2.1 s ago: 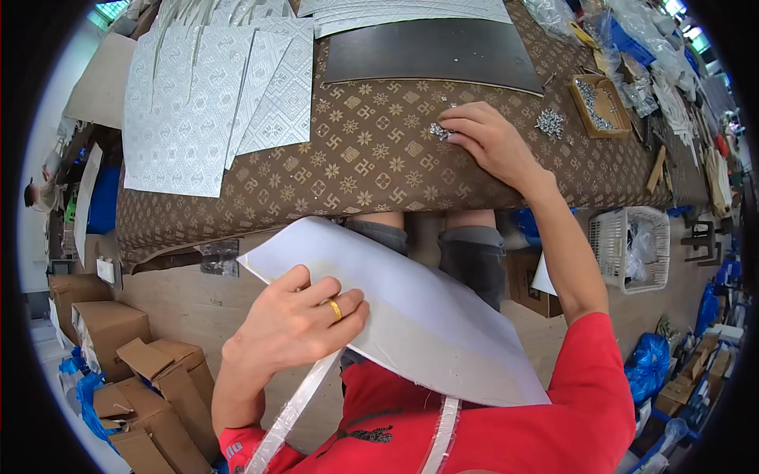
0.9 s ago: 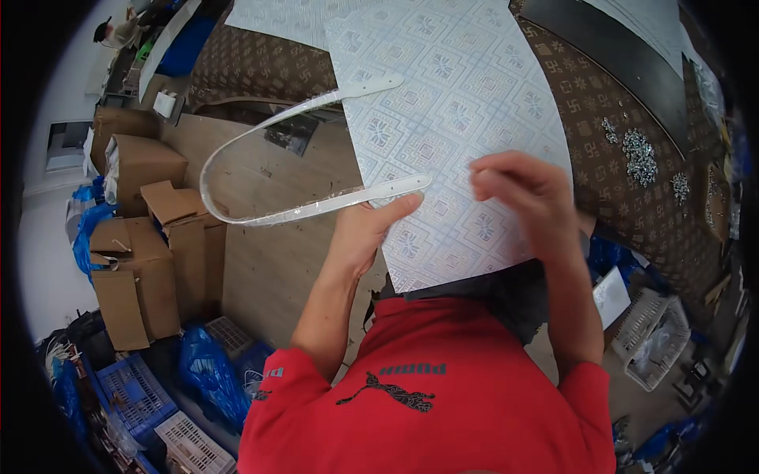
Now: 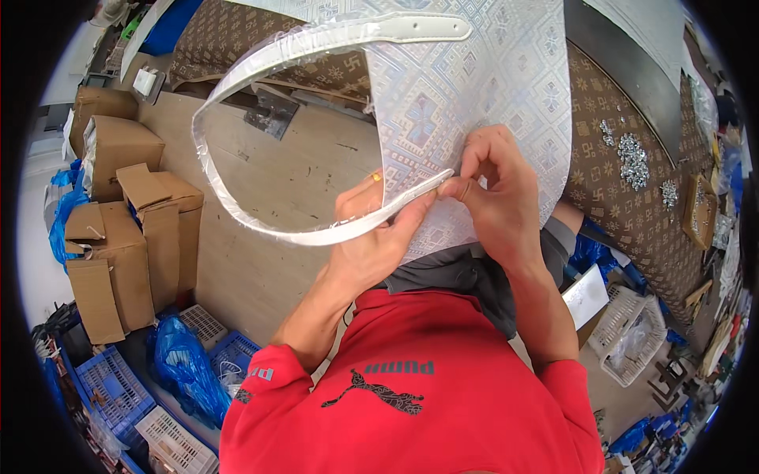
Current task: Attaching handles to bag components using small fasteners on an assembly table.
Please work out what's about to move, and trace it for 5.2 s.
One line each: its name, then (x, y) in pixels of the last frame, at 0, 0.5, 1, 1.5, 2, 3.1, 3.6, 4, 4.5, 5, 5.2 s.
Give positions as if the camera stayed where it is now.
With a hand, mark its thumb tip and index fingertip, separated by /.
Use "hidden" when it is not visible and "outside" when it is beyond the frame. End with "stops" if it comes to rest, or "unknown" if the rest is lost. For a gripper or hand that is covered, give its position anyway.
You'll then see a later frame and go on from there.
white patterned bag panel with handle: (472, 113) (460, 132) (452, 123) (451, 123) (452, 101) (424, 127) (482, 139) (488, 153) (485, 260) (497, 275) (498, 283)
left hand: (423, 201)/(427, 181) (402, 192)/(399, 176) (392, 188)/(380, 166) (393, 187)/(388, 167) (397, 196)/(398, 179) (264, 162)/(279, 131) (369, 87)/(356, 40) (488, 127)/(492, 63) (476, 239)/(468, 233) (481, 260)/(487, 255) (475, 276)/(495, 264)
right hand: (440, 186)/(456, 177) (610, 136)/(615, 128) (618, 132)/(626, 135) (572, 147)/(573, 136) (405, 202)/(409, 188) (664, 217)/(665, 219) (672, 217)/(671, 214) (674, 214)/(671, 211) (496, 248)/(492, 247) (492, 268)/(492, 257) (489, 260)/(497, 241)

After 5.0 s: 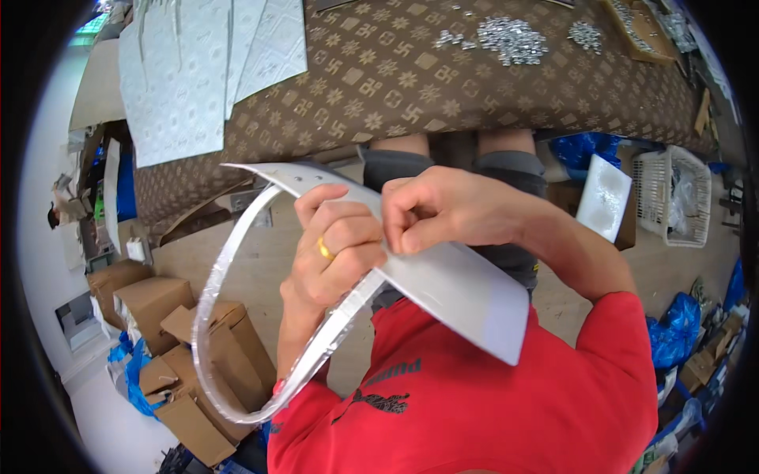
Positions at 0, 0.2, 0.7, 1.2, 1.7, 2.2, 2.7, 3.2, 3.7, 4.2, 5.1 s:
white patterned bag panel with handle: (409, 261) (429, 264) (437, 221) (426, 237) (398, 269) (392, 273) (201, 195) (343, 183) (321, 174) (322, 176) (339, 153)
left hand: (388, 255)/(377, 253) (392, 272)/(388, 257) (404, 235)/(407, 218) (394, 240)/(399, 227) (387, 272)/(393, 261) (378, 289)/(386, 282) (205, 291)/(186, 273) (296, 207)/(287, 186) (295, 214)/(280, 194) (291, 215)/(278, 195) (321, 229)/(298, 212)
right hand: (396, 258)/(398, 246) (397, 250)/(394, 230) (601, 43)/(600, 36) (588, 64)/(583, 63) (416, 250)/(417, 251) (411, 258)/(407, 236) (456, 37)/(463, 30) (492, 17)/(492, 18) (373, 107)/(363, 111) (327, 186)/(313, 177) (330, 202)/(324, 188)

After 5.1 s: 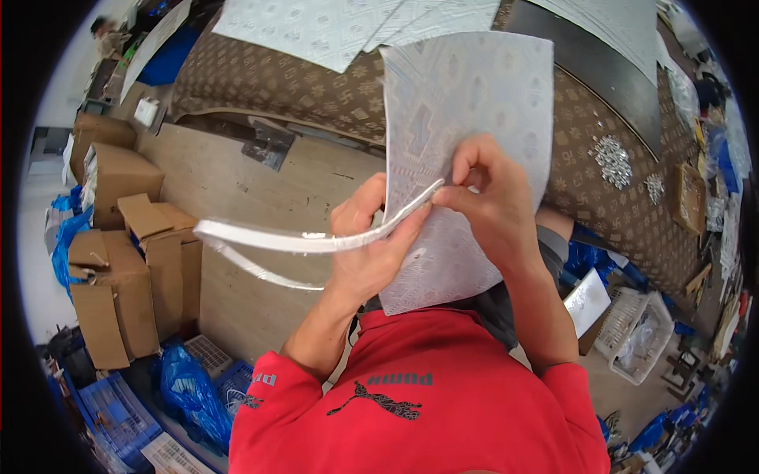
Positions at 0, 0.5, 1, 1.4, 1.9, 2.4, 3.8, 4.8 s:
white patterned bag panel with handle: (468, 160) (460, 165) (468, 159) (456, 154) (445, 154) (450, 157) (640, 27) (640, 27)
white patterned bag panel with handle: (302, 26) (302, 26) (302, 26) (302, 26) (302, 26) (302, 26) outside (445, 132)
left hand: (419, 212)/(408, 184) (379, 185)/(374, 166) (382, 184)/(377, 171) (382, 183)/(378, 167) (398, 191)/(388, 176) (409, 196)/(398, 182) (341, 54)/(327, 33) (457, 225)/(458, 182)
right hand: (437, 194)/(448, 180) (598, 126)/(600, 119) (583, 103)/(588, 106) (594, 98)/(584, 92) (413, 192)/(412, 184) (410, 191)/(416, 178) (617, 69)/(610, 62) (533, 160)/(528, 132)

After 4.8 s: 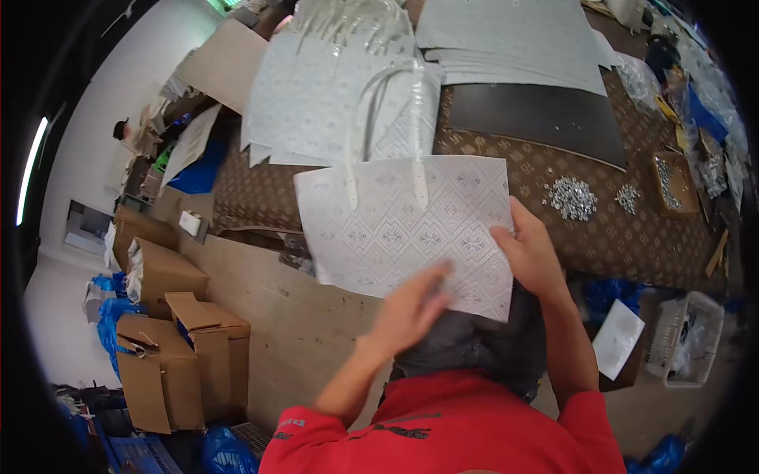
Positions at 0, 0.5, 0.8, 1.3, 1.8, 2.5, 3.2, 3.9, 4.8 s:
white patterned bag panel with handle: (409, 231) (457, 326) (480, 359) (489, 361) (508, 334) (509, 329) (498, 332) (523, 326) (528, 339)
left hand: (447, 298)/(442, 264) (360, 292)/(357, 283) (402, 311)/(404, 301) (399, 327)/(406, 313) (431, 297)/(440, 286) (437, 296)/(443, 284) (442, 313)/(443, 311) (453, 320)/(465, 304) (454, 305)/(467, 298)
right hand: (496, 229)/(488, 207) (591, 261)/(576, 255) (635, 213)/(640, 206) (640, 203)/(642, 202) (633, 204)/(637, 205) (648, 208)/(648, 208) (471, 309)/(467, 308) (528, 249)/(531, 242) (647, 213)/(650, 213)

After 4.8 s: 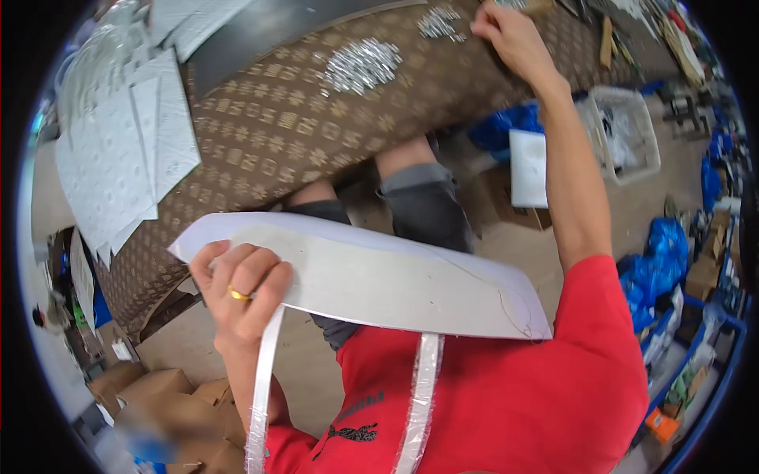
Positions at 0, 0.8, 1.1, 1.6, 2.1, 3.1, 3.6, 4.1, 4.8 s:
white patterned bag panel with handle: (368, 275) (349, 287) (335, 289) (357, 301) (343, 320) (242, 210) (243, 205) (228, 190) (239, 177)
left hand: (284, 278)/(284, 266) (284, 282)/(283, 277) (280, 290)/(275, 289) (290, 316)/(288, 304) (244, 348)/(234, 352) (245, 284)/(228, 264) (238, 284)/(218, 265) (255, 260)/(233, 250) (268, 265)/(247, 255)
right hand: (475, 25)/(481, 24) (324, 211)/(323, 208) (295, 264)/(297, 259) (305, 287)/(302, 265) (369, 58)/(372, 41) (412, 32)/(414, 29) (402, 25)/(400, 20) (268, 239)/(256, 233) (270, 243)/(255, 234)

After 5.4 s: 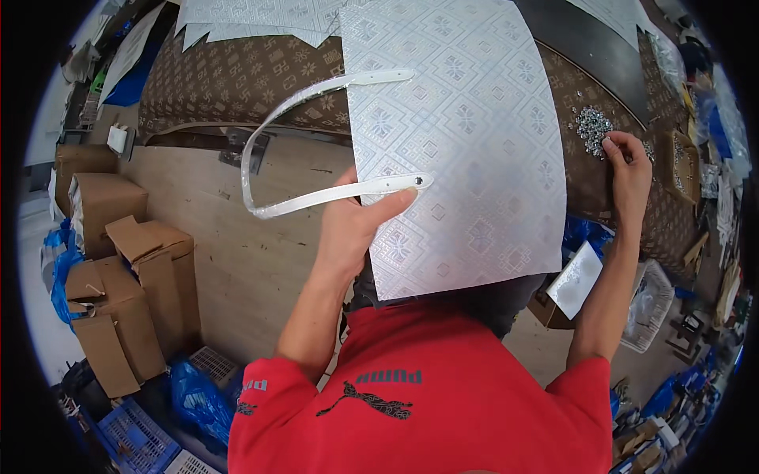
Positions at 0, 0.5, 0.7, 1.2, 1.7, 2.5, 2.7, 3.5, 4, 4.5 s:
white patterned bag panel with handle: (457, 148) (458, 147) (448, 150) (456, 124) (461, 125) (433, 108) (428, 154) (316, 89) (461, 316) (451, 299)
left hand: (414, 196)/(399, 166) (409, 200)/(396, 175) (409, 205)/(398, 182) (421, 209)/(402, 200) (428, 216)/(402, 212) (370, 200)/(363, 185) (336, 211)/(340, 208) (216, 142)/(208, 121) (424, 316)/(423, 302) (426, 308)/(441, 310)
right hand: (609, 142)/(611, 134) (618, 127)/(609, 118) (532, 120)/(525, 109) (421, 207)/(418, 199) (427, 218)/(427, 209) (409, 197)/(417, 185) (623, 147)/(626, 137) (655, 184)/(653, 181) (601, 187)/(594, 177) (461, 309)/(457, 304)

